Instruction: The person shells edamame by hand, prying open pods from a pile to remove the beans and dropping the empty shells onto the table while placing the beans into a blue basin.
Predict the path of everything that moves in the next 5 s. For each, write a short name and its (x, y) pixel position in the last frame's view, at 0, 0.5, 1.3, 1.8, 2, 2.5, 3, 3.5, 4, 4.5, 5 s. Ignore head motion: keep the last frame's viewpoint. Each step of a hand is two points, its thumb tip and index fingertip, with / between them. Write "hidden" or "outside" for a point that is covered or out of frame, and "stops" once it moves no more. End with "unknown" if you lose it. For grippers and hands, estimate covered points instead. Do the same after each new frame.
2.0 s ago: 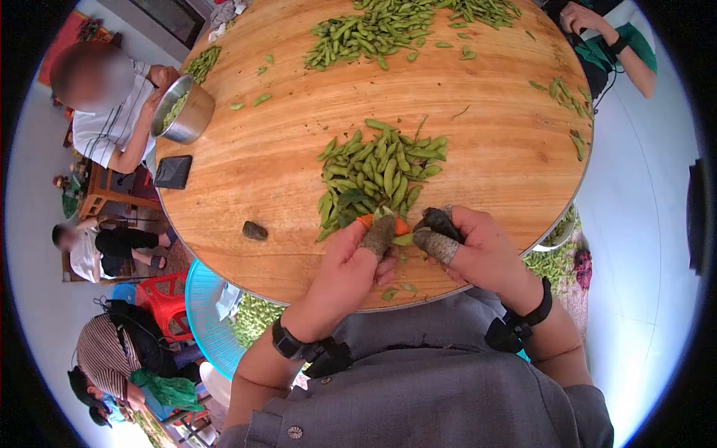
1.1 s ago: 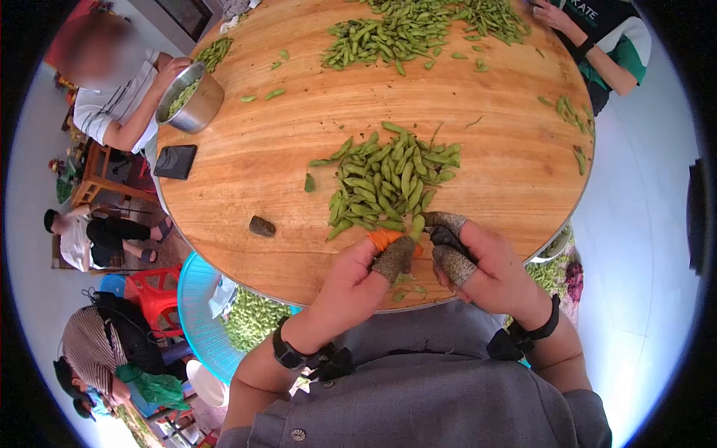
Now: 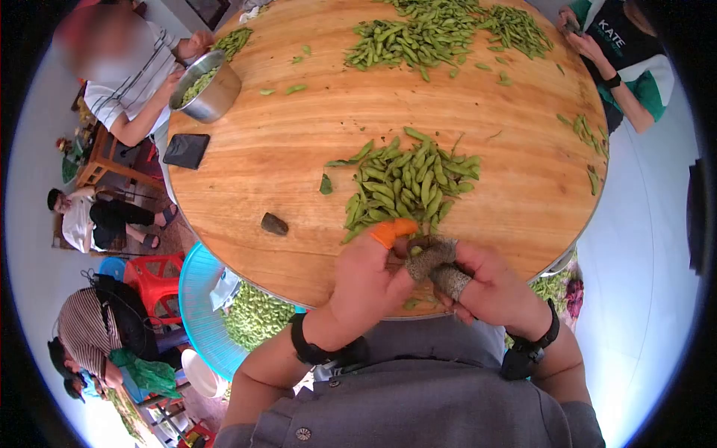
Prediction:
green edamame pod: (417, 249) (416, 249) (437, 289) hidden hidden hidden hidden hidden hidden hidden hidden
green edamame pod: hidden hidden hidden hidden hidden (419, 254) (420, 238) (421, 249) (421, 240) (421, 250) (420, 273)
left hand: (423, 256)/(414, 228) (404, 247)/(404, 223) (423, 268)/(436, 242) (363, 257)/(383, 246) (356, 254)/(373, 239) (406, 265)/(423, 253) (394, 272)/(408, 244) (404, 270)/(406, 256) (407, 258)/(408, 245) (418, 262)/(415, 245) (404, 261)/(414, 244)
right hand: (440, 281)/(426, 272) (438, 266)/(431, 252) (444, 277)/(444, 273) (430, 269)/(439, 251) (408, 235)/(415, 216) (434, 245)/(427, 232) (448, 268)/(434, 242) (443, 263)/(422, 257) (443, 267)/(423, 256) (457, 280)/(450, 270) (427, 282)/(432, 267)

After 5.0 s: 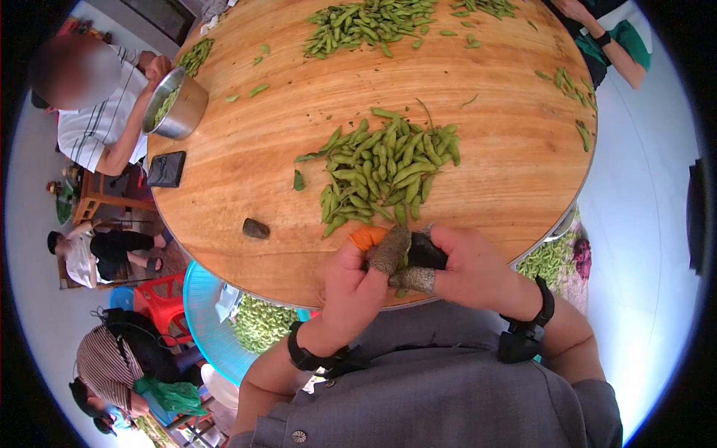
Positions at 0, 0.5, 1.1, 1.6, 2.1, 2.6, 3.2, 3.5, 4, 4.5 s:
left hand: (385, 249)/(394, 229) (381, 276)/(394, 250) (395, 275)/(404, 266) (390, 274)/(394, 257) (398, 268)/(396, 248) (385, 264)/(399, 250) (381, 276)/(379, 265) (404, 270)/(407, 260) (407, 272)/(408, 270) (393, 271)/(409, 251)
right hand: (412, 268)/(417, 251) (414, 271)/(408, 273) (416, 287)/(413, 286) (418, 252)/(419, 258) (413, 275)/(412, 260) (419, 255)/(416, 238) (420, 233)/(425, 230) (417, 251)/(418, 237) (430, 245)/(421, 251) (428, 246)/(419, 242)

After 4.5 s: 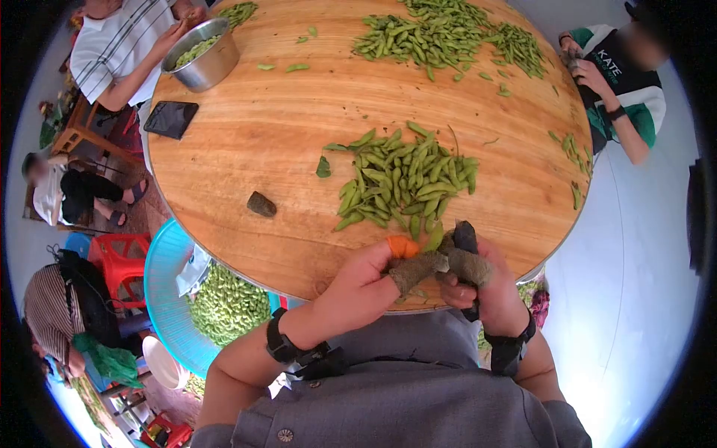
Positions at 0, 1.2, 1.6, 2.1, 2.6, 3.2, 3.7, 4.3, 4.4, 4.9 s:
green edamame pod: hidden hidden (395, 225) (420, 228) (430, 253) (434, 247) (433, 258) (430, 265) (429, 266) (438, 273)
left hand: (412, 274)/(429, 259) (361, 242)/(379, 241) (353, 243)/(365, 239) (395, 263)/(418, 245) (397, 281)/(414, 259) (406, 281)/(426, 259) (416, 264)/(426, 277) (423, 270)/(425, 272) (415, 264)/(422, 267) (420, 269)/(424, 253)
right hand: (457, 255)/(445, 251) (434, 315)/(441, 299) (413, 248)/(417, 216) (443, 277)/(433, 239) (455, 280)/(431, 243) (463, 282)/(439, 242) (455, 275)/(429, 258) (457, 278)/(437, 270) (461, 275)/(446, 275) (457, 272)/(463, 250)

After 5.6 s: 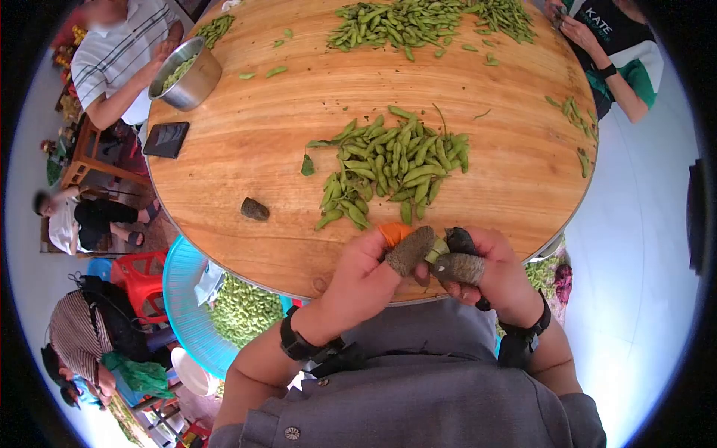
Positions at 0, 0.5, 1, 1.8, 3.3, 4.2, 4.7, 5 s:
green edamame pod: (436, 250) (417, 265) (399, 279) (348, 267) hidden hidden hidden hidden
green edamame pod: hidden hidden hidden hidden (360, 244) (418, 270) hidden hidden
left hand: (412, 251)/(426, 245) (414, 272)/(416, 250) (376, 271)/(391, 269) (344, 288)/(331, 268) (363, 270)/(380, 253) (411, 285)/(420, 288) (441, 302)/(457, 296) (405, 283)/(419, 251)
right hand: (446, 259)/(443, 269) (432, 284)/(444, 271) (437, 310)/(428, 295) (365, 286)/(360, 268) (399, 291)/(404, 266) (446, 292)/(422, 284) (488, 311)/(473, 292) (487, 299)/(472, 278)

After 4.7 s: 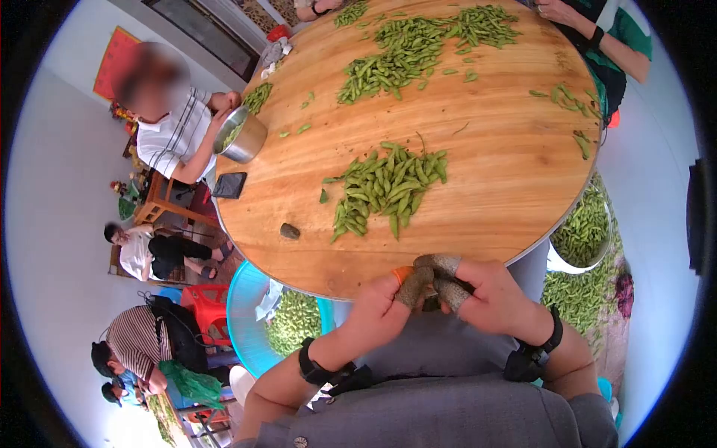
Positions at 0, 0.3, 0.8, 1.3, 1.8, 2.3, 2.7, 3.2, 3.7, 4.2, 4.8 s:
green edamame pod: (393, 225) (393, 225) (388, 223) (369, 250) (391, 272) (387, 268) (394, 258) hidden hidden hidden (373, 297)
left hand: (410, 289)/(427, 286) (380, 273)/(395, 249) (348, 245)/(362, 226) (357, 273)/(372, 250) (369, 295)/(380, 276) (388, 279)/(397, 270) (374, 262)/(393, 248) (368, 271)/(381, 257) (384, 282)/(385, 263) (378, 277)/(378, 261) (361, 269)/(372, 270)
right hand: (450, 297)/(430, 277) (455, 287)/(440, 269) (404, 250)/(407, 233) (394, 279)/(390, 254) (405, 293)/(385, 260) (401, 282)/(384, 257) (420, 276)/(413, 251) (391, 279)/(400, 268) (390, 289)/(399, 276) (385, 277)/(388, 265) (384, 284)/(386, 283)

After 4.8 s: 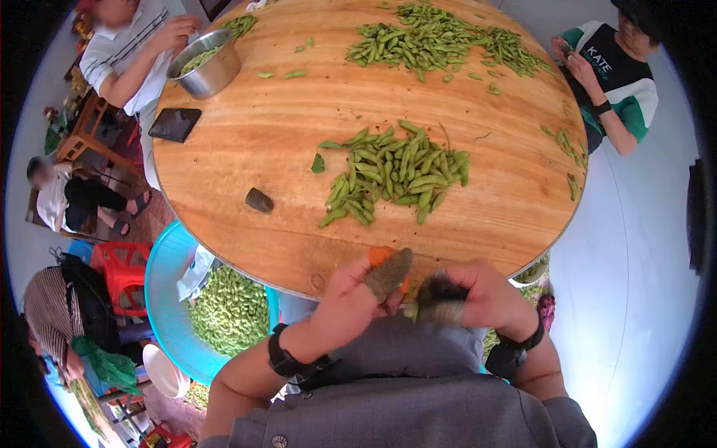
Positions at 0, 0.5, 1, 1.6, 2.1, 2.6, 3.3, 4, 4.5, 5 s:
green edamame pod: (422, 213) (440, 207) (437, 229) (433, 257) (430, 261) (423, 261) (413, 260) (440, 225) hidden hidden
left hand: (398, 276)/(407, 277) (394, 258)/(411, 250) (418, 268)/(432, 262) (410, 283)/(424, 262) (417, 266)/(433, 273) (429, 282)/(422, 279) (403, 258)/(419, 268) (384, 243)/(395, 250) (367, 251)/(381, 253) (379, 255)/(393, 238)
right hand: (439, 299)/(429, 296) (458, 213)/(460, 198) (458, 272)/(462, 240) (461, 280)/(442, 244) (455, 276)/(433, 260) (453, 301)/(425, 274) (439, 283)/(423, 263) (469, 241)/(450, 215) (428, 212)/(447, 198) (428, 289)/(439, 271)

